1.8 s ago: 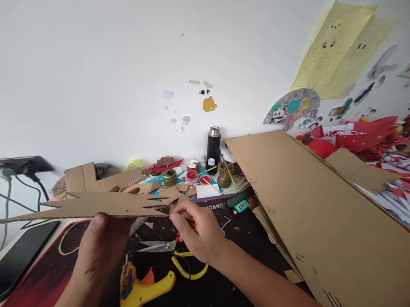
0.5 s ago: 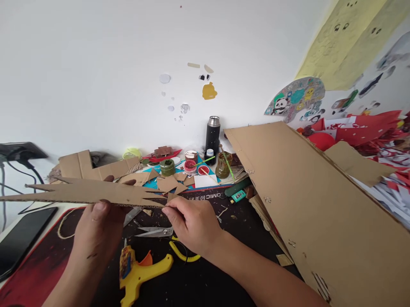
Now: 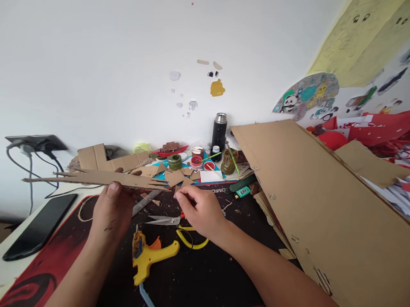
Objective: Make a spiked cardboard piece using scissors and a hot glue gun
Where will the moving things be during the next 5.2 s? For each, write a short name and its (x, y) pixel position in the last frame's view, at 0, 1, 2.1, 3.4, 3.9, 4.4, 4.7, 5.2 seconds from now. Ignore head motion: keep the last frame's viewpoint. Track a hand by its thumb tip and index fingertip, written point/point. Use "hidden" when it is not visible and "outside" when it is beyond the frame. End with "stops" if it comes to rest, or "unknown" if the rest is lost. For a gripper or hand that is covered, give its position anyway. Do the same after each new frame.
large spiked cardboard cutout: (112, 179) (118, 179) (119, 179) (126, 180) (126, 180) (123, 179) (122, 179) (126, 180)
left hand: (120, 181)/(128, 172) (133, 182)/(130, 170) (134, 181)/(131, 172) (146, 183)/(145, 175) (148, 183)/(145, 175) (146, 183)/(136, 169) (145, 182)/(133, 170) (148, 184)/(137, 171)
right hand: (177, 194)/(174, 200) (177, 193)/(176, 199) (180, 194)/(180, 198) (173, 201)/(177, 189) (175, 198)/(181, 202) (177, 198)/(181, 201) (177, 198)/(181, 202) (172, 202)/(177, 190)

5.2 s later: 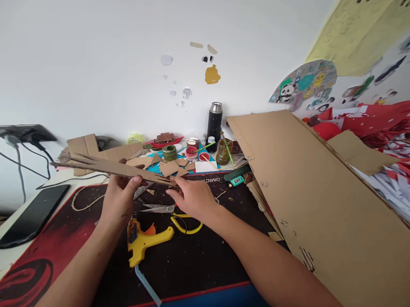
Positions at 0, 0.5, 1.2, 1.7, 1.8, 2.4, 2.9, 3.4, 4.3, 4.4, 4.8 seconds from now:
large spiked cardboard cutout: (118, 169) (119, 169) (115, 168) (114, 168) (114, 168) (105, 167) (107, 167) (122, 169) (114, 169) (116, 169) (122, 170)
right hand: (167, 190)/(171, 180) (170, 188)/(175, 190) (171, 188)/(176, 192) (172, 188)/(176, 192) (172, 187)/(176, 192) (178, 178)/(185, 192) (174, 186)/(172, 180) (169, 188)/(174, 190) (169, 190)/(171, 179) (168, 190)/(170, 179) (169, 190)/(175, 194)

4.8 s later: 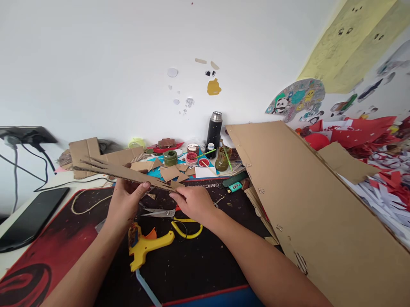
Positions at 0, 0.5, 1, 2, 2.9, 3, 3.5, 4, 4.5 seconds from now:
large spiked cardboard cutout: (127, 174) (125, 174) (121, 173) (122, 173) (123, 173) (127, 174) (127, 173) (119, 172) (105, 174)
left hand: (151, 178)/(139, 166) (148, 178)/(134, 165) (142, 176)/(129, 163) (144, 176)/(129, 163) unknown
right hand: (170, 194)/(176, 199) (172, 193)/(177, 200) (166, 197)/(172, 184) (172, 193)/(176, 200) (168, 194)/(173, 186) (169, 195)/(172, 189) (171, 193)/(175, 198) (173, 192)/(173, 196) (173, 194)/(172, 194)

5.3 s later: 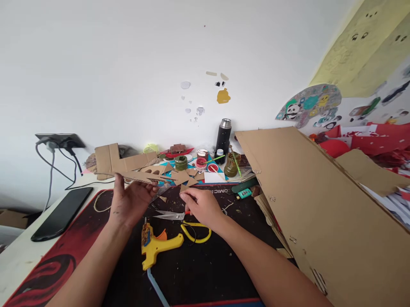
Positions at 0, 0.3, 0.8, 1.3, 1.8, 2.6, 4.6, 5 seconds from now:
large spiked cardboard cutout: (135, 177) (141, 178) (146, 180) (143, 178) (143, 179) (144, 179) (167, 184) (168, 179)
left hand: (116, 168)/(144, 168) (123, 166)/(147, 164) (131, 174)/(154, 168) (124, 175)/(150, 165) (126, 176)/(150, 166) (127, 177)/(151, 165) (161, 185)/(170, 186) (177, 201)/(183, 202)
right hand: (181, 195)/(179, 201) (183, 184)/(179, 194) (183, 181)/(181, 200) (181, 185)/(182, 199) (181, 190)/(184, 193) (183, 192)/(184, 196) (198, 171)/(198, 184) (199, 170)/(198, 183)

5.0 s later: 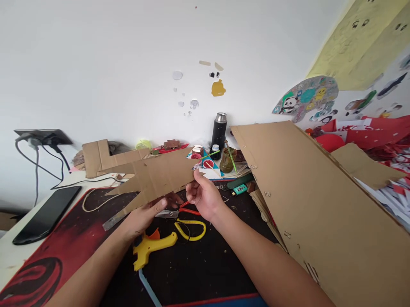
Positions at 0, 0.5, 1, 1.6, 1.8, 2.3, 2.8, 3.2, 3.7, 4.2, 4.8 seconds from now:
large spiked cardboard cutout: (159, 177) (150, 174) (145, 176) (159, 187) (159, 186) (164, 194) (165, 195) (166, 197) (166, 196) stops
left hand: (169, 200)/(176, 200) (148, 176)/(151, 170) (139, 174)/(136, 166) (159, 183)/(158, 182) (159, 185)/(160, 183) (164, 192)/(166, 190) (164, 193)/(167, 189) (167, 195)/(170, 192) (167, 194)/(168, 191) stops
right hand: (192, 166)/(191, 180) (173, 187)/(175, 198) (182, 176)/(178, 188) (172, 187)/(175, 197) (174, 185)/(176, 195) (177, 182)/(177, 192) (178, 181)/(179, 192) (180, 179)/(182, 192) (180, 179)/(180, 190) stops

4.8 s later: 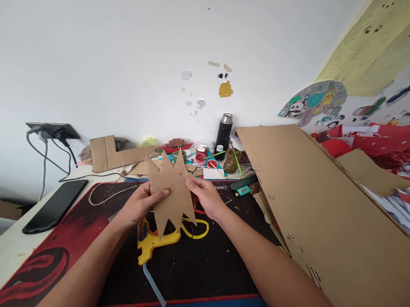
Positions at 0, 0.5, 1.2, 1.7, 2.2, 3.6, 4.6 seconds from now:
large spiked cardboard cutout: (170, 191) (168, 189) (153, 175) (155, 176) (146, 177) (146, 174) (146, 172)
left hand: (171, 190)/(172, 188) (167, 184)/(166, 185) (148, 173)/(148, 169) (155, 173)/(150, 170) (128, 179)/(157, 163) (138, 166)/(150, 156) (139, 167)/(146, 152)

